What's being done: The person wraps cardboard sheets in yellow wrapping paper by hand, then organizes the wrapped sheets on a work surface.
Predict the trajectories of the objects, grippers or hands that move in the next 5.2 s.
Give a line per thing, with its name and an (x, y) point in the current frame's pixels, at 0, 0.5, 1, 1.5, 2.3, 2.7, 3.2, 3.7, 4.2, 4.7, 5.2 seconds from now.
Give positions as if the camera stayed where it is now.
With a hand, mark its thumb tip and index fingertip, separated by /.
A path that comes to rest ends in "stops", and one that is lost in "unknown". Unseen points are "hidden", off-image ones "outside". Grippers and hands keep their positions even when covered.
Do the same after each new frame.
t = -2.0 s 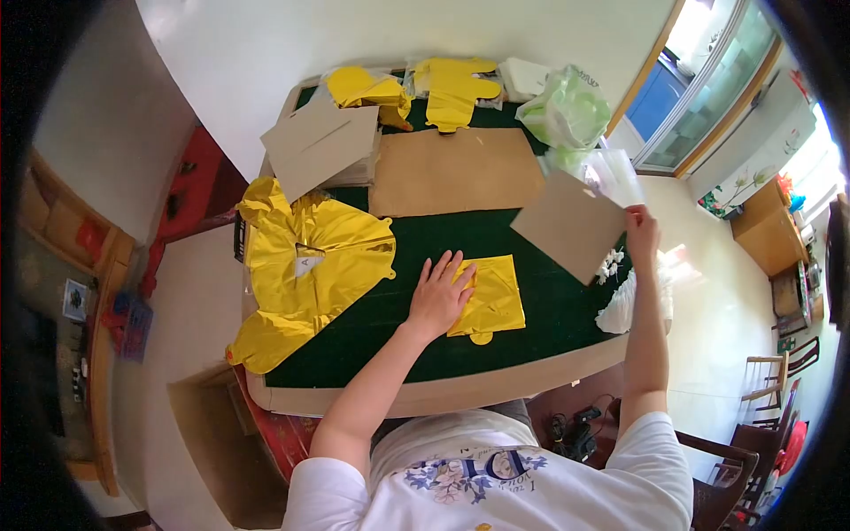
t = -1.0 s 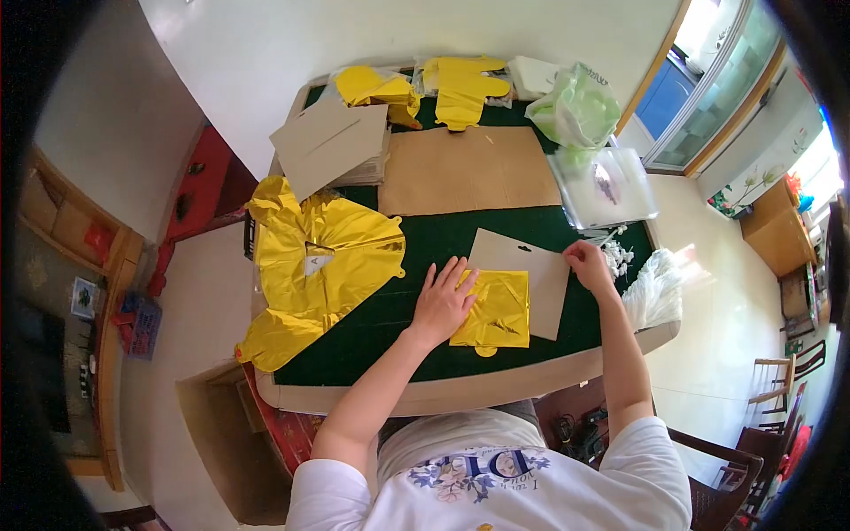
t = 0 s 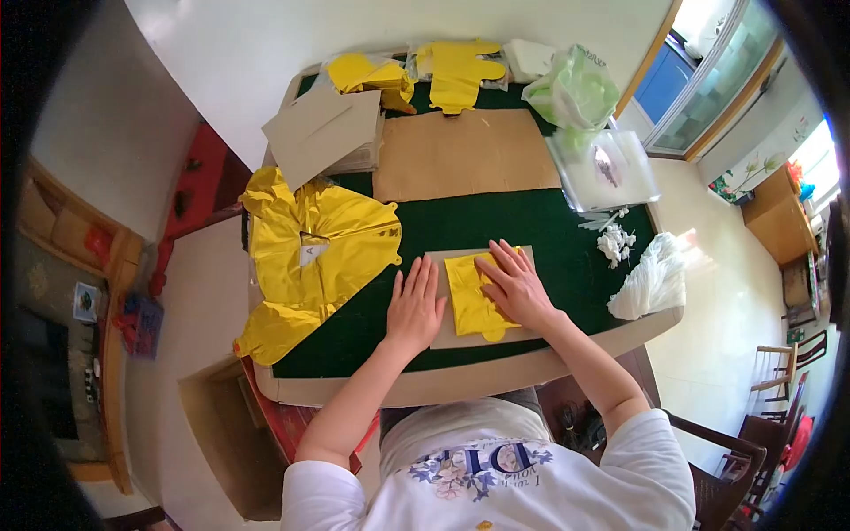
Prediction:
folded yellow foil wrapper: (483, 295) (482, 281) (483, 281) (484, 280) (479, 280) (481, 279) (490, 279) (487, 279) stops
left hand: (441, 299)/(433, 264) (454, 271)/(448, 243) (464, 280)/(458, 252) (491, 284)/(492, 254) (437, 277)/(449, 265) (485, 269)/(489, 242) (479, 283)/(474, 246) (500, 284)/(508, 259) (500, 286)/(509, 258) (474, 262)/(475, 234) (451, 278)/(470, 264)
right hand: (486, 287)/(481, 260) (487, 271)/(485, 245) (504, 259)/(506, 236) (503, 261)/(505, 235) unknown

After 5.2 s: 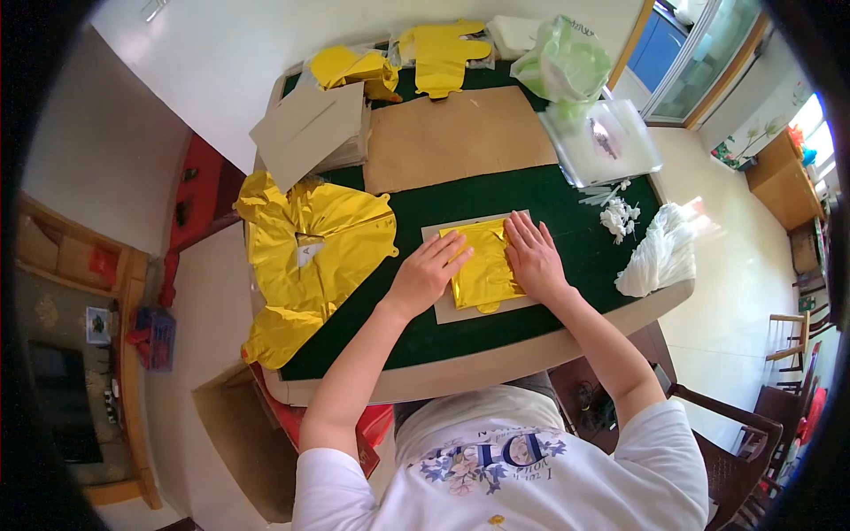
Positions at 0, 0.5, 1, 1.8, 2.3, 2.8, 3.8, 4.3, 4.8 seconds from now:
left hand: (450, 266)/(468, 250) (455, 264)/(471, 246) (453, 240)/(454, 240) (452, 242)/(450, 242) stops

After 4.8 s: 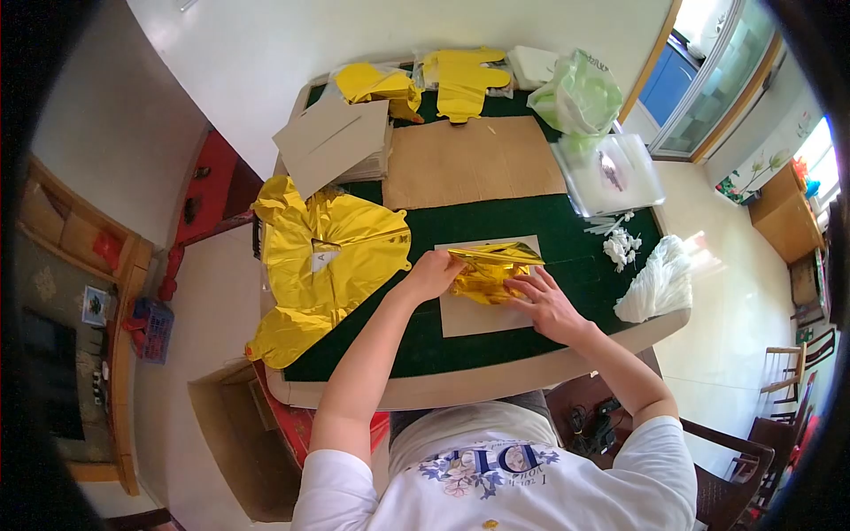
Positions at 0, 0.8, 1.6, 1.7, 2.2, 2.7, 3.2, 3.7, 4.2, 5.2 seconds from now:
left hand: (459, 262)/(457, 262) (462, 261)/(455, 265) (461, 263)/(457, 264) (462, 260)/(457, 262) (462, 261)/(455, 265) (462, 261)/(455, 263) (461, 262)/(455, 264) (467, 267)/(473, 255) stops
right hand: (530, 312)/(502, 295) (518, 293)/(510, 268) (508, 283)/(507, 263) (499, 290)/(497, 269) (491, 294)/(488, 269) (477, 292)/(482, 264) (462, 323)/(454, 296) (468, 312)/(473, 280) (543, 325)/(533, 320) (511, 331)/(489, 312)

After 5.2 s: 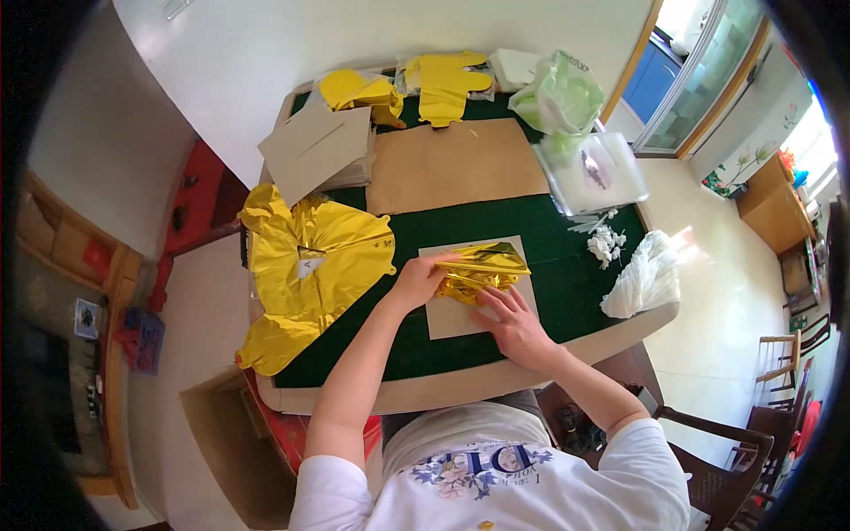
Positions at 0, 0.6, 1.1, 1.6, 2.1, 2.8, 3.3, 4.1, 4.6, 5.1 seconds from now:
folded yellow foil wrapper: (481, 269) (483, 262) (482, 265) (484, 276) (485, 280) (474, 285) (471, 287) stops
left hand: (444, 269)/(459, 255) (443, 270)/(458, 255) (448, 276)/(460, 259) (454, 273)/(460, 261) (450, 277)/(462, 262) (474, 290)/(470, 265) (418, 284)/(429, 270) (429, 270)/(432, 267) (429, 272)/(429, 273) (434, 276)/(431, 273)
right hand: (497, 331)/(474, 313) (487, 305)/(474, 282) (484, 293)/(477, 280) (536, 307)/(527, 294) (508, 266)/(500, 249) (482, 277)/(478, 252) (469, 280)/(464, 252) stops

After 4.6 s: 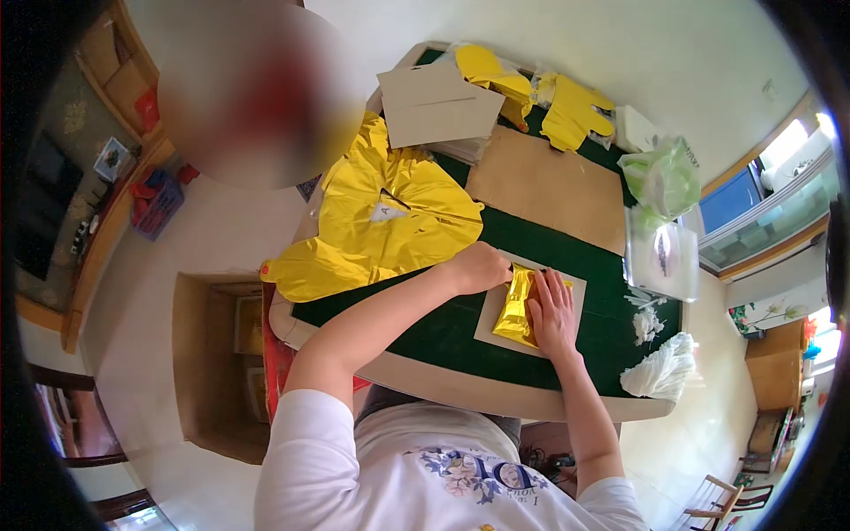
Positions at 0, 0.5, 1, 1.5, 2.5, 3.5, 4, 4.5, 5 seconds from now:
left hand: (501, 276)/(499, 276) (504, 281)/(501, 278) (506, 277)/(505, 274) (504, 284)/(503, 283) (523, 298)/(522, 272) (526, 309)/(524, 269) (537, 312)/(542, 275) (535, 315)/(545, 279) (545, 317)/(559, 286)
right hand: (533, 301)/(540, 272) (531, 301)/(540, 272) (531, 302)/(533, 277) (528, 304)/(532, 276) (527, 304)/(528, 280) (544, 307)/(547, 280) (544, 307)/(548, 281) (565, 335)/(567, 313) (582, 340)/(580, 336)

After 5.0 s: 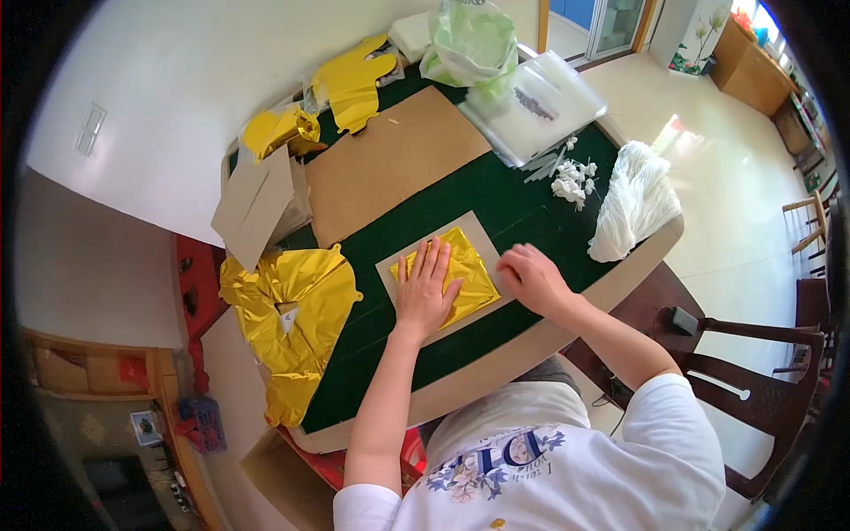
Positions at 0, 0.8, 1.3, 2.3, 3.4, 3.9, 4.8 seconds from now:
right hand: (504, 272)/(500, 268) (473, 292)/(478, 285) (488, 285)/(476, 266) (471, 316)/(472, 287) (508, 308)/(494, 296) (501, 270)/(481, 249) (559, 181)/(564, 175)

